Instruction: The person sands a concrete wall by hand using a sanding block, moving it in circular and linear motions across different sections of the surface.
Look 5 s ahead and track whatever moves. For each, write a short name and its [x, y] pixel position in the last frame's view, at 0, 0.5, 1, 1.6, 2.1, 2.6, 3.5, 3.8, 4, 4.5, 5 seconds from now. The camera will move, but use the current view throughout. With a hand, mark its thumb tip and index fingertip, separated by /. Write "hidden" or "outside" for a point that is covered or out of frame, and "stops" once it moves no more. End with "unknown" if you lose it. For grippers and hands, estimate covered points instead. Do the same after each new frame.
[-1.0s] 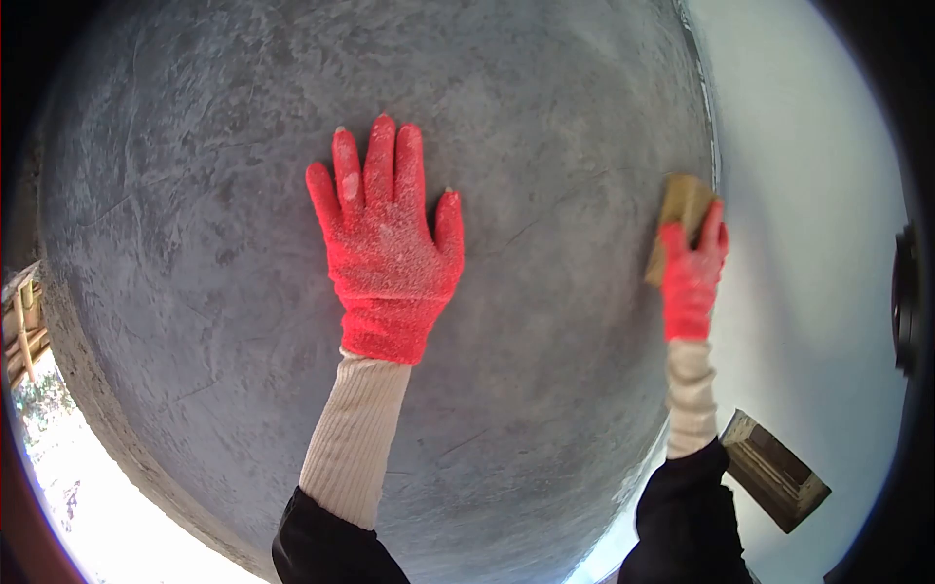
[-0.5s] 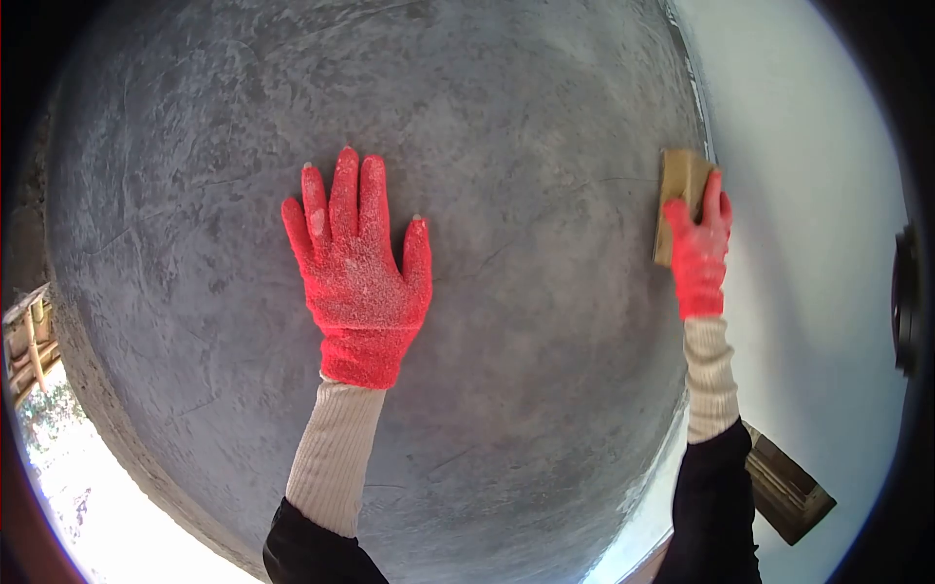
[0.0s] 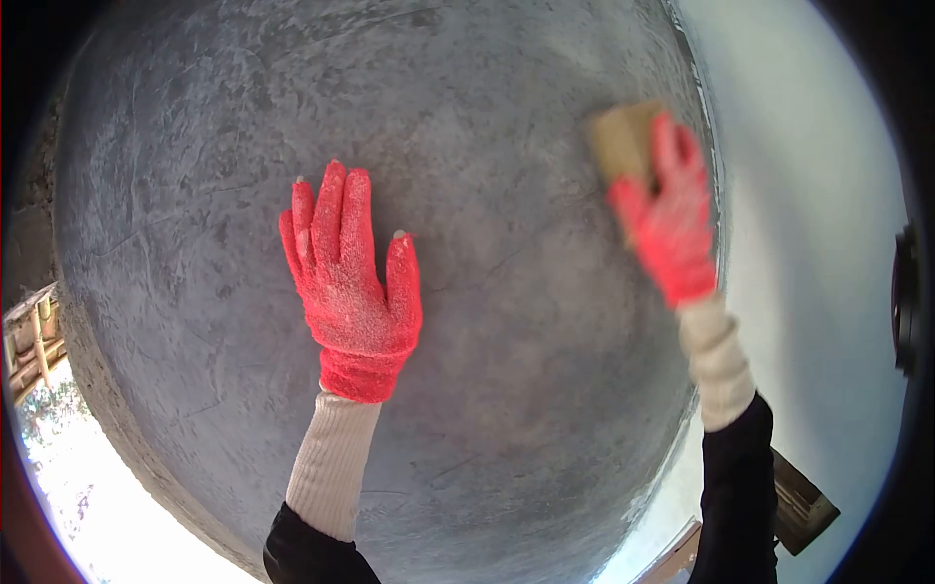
tan sanding block: [631, 168] [538, 195] [489, 231] [620, 184] [673, 206] [649, 30] [601, 145] [542, 265] [596, 29] [461, 313] [409, 459]
left hand: [387, 233]/[358, 170] [373, 251]/[334, 180] [351, 268]/[318, 187] [562, 289]/[544, 211] [555, 284]/[549, 223] [555, 285]/[549, 224] [379, 245]/[335, 186] [377, 245]/[340, 182] [375, 245]/[336, 183] [308, 357]/[267, 285] [244, 466]/[192, 410]
right hand: [617, 178]/[660, 113] [540, 253]/[552, 157] [504, 291]/[493, 194] [606, 228]/[634, 146] [657, 225]/[698, 166] [638, 19]/[670, 0] [590, 161]/[629, 87] [547, 319]/[547, 235] [587, 16]/outside [509, 350]/[449, 303] [431, 450]/[380, 468]

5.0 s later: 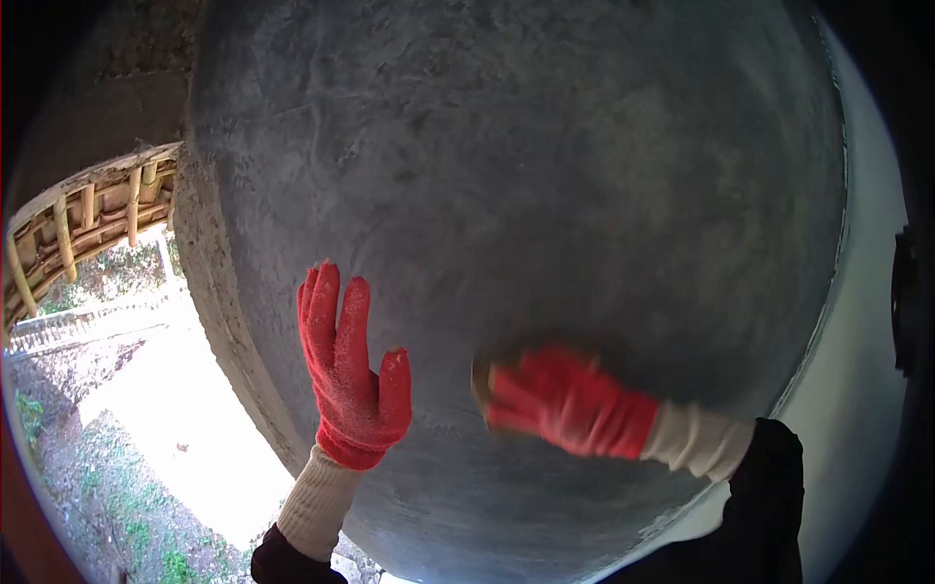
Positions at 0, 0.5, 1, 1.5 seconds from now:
tan sanding block: [523, 388] [571, 61] outside [384, 276]
left hand: [381, 344]/[352, 274] [374, 399]/[341, 333] [349, 454]/[311, 396] [331, 486]/[287, 436]
right hand: [544, 387]/[493, 389] [576, 106]/[572, 26] [536, 31]/outside [407, 324]/[355, 266]

